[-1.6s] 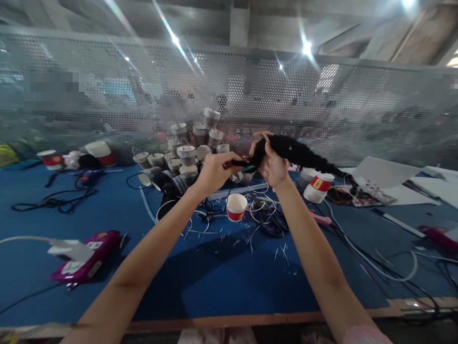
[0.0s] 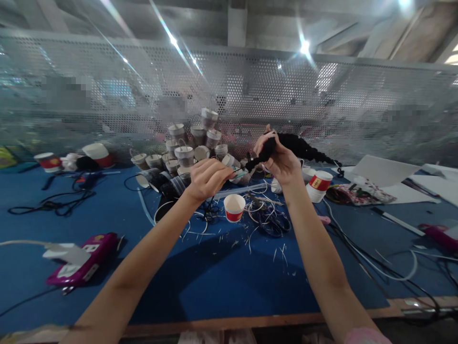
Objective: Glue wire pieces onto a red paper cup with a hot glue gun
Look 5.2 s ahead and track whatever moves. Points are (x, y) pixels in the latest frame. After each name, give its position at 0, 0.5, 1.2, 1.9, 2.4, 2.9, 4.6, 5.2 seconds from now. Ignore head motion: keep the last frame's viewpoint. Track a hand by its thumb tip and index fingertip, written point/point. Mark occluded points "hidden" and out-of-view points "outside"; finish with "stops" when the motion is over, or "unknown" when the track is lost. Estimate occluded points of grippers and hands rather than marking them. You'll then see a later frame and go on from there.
black cord bundle: (291, 144) (289, 148) (293, 152) (298, 148) (290, 152) (290, 148) (251, 177) (252, 180)
left hand: (232, 175)/(230, 174) (244, 169)/(246, 179) (244, 188)/(239, 198) (216, 159)/(211, 170) (235, 171)/(244, 158) (240, 170)/(245, 161) (229, 172)/(226, 177) (222, 159)/(219, 162)
right hand: (273, 132)/(268, 133) (263, 136)/(270, 144) (277, 137)/(277, 148) (285, 133)/(291, 143) (276, 136)/(285, 148) (277, 131)/(276, 137) (256, 169)/(260, 175) (268, 220)/(269, 215)

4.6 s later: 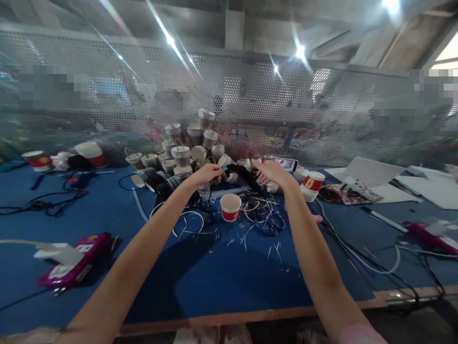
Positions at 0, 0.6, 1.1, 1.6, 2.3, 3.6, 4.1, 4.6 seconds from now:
black cord bundle: (248, 177) (249, 178) (246, 176) (235, 168) (239, 172) (243, 178) stops
blue-handled scissors: (268, 219) (265, 216) (270, 191) (247, 183) (249, 174) (262, 205) (252, 225) (252, 225)
short black wire piece: hidden hidden hidden hidden hidden (193, 177) (202, 192) (212, 222)
left hand: (227, 172)/(224, 177) (220, 159)/(217, 163) (218, 157)/(215, 161) (219, 156)/(215, 160) (221, 170)/(217, 172) (190, 166)/(187, 169) (213, 182)/(205, 187) (206, 225)/(209, 221)
right hand: (253, 169)/(256, 175) (264, 219)/(265, 214) (269, 186)/(262, 195) (258, 166)/(239, 192) (261, 158)/(240, 182) (253, 203)/(262, 209) (244, 190)/(248, 193) (226, 206)/(226, 189)

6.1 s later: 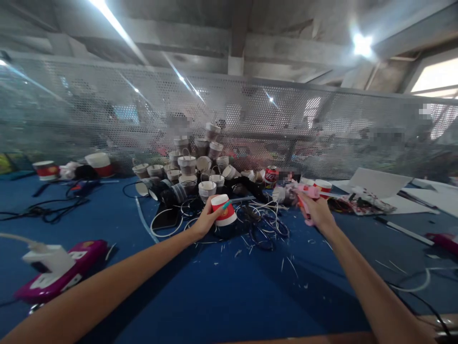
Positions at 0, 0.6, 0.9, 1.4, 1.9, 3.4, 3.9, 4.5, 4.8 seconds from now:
red paper cup: (224, 210) (229, 219) (230, 218) (230, 218) (231, 219) (231, 220) (226, 209) (219, 204) (218, 204)
pink hot glue gun: (306, 197) (267, 223) (268, 223) (263, 223) (262, 222) (263, 222) (292, 208) (301, 232) (301, 232)
left hand: (226, 207)/(223, 196) (234, 219)/(232, 207) (235, 225)/(233, 203) (238, 227)/(234, 207) (239, 226)/(235, 209) (238, 225)/(235, 212) (233, 216)/(225, 200) (228, 207)/(216, 196) (226, 204)/(214, 198)
right hand: (299, 194)/(293, 199) (262, 222)/(256, 221) (265, 221)/(255, 216) (257, 222)/(250, 221) (255, 222)/(250, 229) (257, 225)/(254, 227) (293, 212)/(304, 211) (233, 242)/(237, 227) (225, 242)/(230, 243)

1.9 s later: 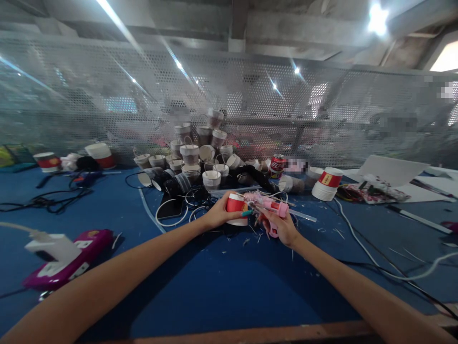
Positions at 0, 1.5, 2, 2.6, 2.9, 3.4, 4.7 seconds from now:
red paper cup: (237, 208) (237, 209) (231, 198) (224, 193) (222, 194) (224, 193) (237, 204)
pink hot glue gun: (273, 209) (273, 209) (302, 196) (314, 219) stops
short black wire piece: hidden hidden hidden hidden hidden (249, 206) (249, 189)
left hand: (246, 214)/(241, 198) (245, 213)/(241, 201) (239, 205)/(230, 189) (233, 196)/(221, 185) (231, 193)/(219, 187) (232, 191)/(223, 187) (231, 186)/(237, 180)
right hand: (264, 211)/(257, 218) (266, 214)/(261, 216) (302, 200)/(313, 199) (240, 231)/(243, 216) (232, 231)/(236, 232) (253, 188)/(263, 204) (261, 190)/(251, 177)

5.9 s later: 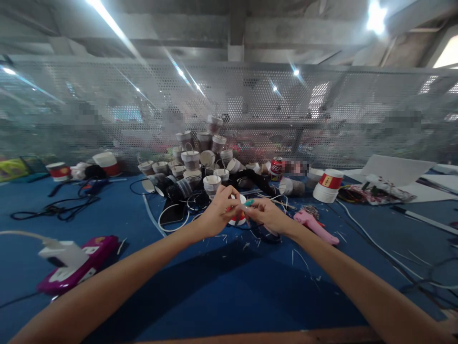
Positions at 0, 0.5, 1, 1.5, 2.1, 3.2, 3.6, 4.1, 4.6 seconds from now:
left hand: (244, 204)/(241, 216) (239, 215)/(230, 190) (238, 216)/(240, 194) (234, 212)/(240, 196) stops

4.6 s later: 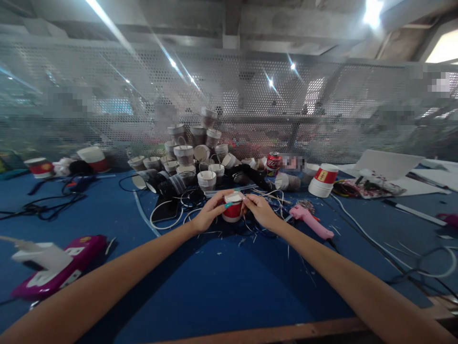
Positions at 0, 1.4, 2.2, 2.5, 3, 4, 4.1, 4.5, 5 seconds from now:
red paper cup: (232, 206) (225, 197) (229, 202) stops
pink hot glue gun: (308, 219) (292, 180) (266, 204) (266, 204) (267, 204) (269, 202) stops
short black wire piece: (240, 203) (232, 199) (238, 208) (238, 209) (239, 210) (239, 213) stops
left hand: (228, 205)/(234, 192) (228, 204)/(226, 189) (234, 212)/(230, 191) stops
right hand: (243, 197)/(243, 209) (280, 183)/(270, 182) (259, 206)/(248, 202) (259, 206)/(248, 202) (258, 205)/(249, 203) (260, 204)/(253, 202) stops

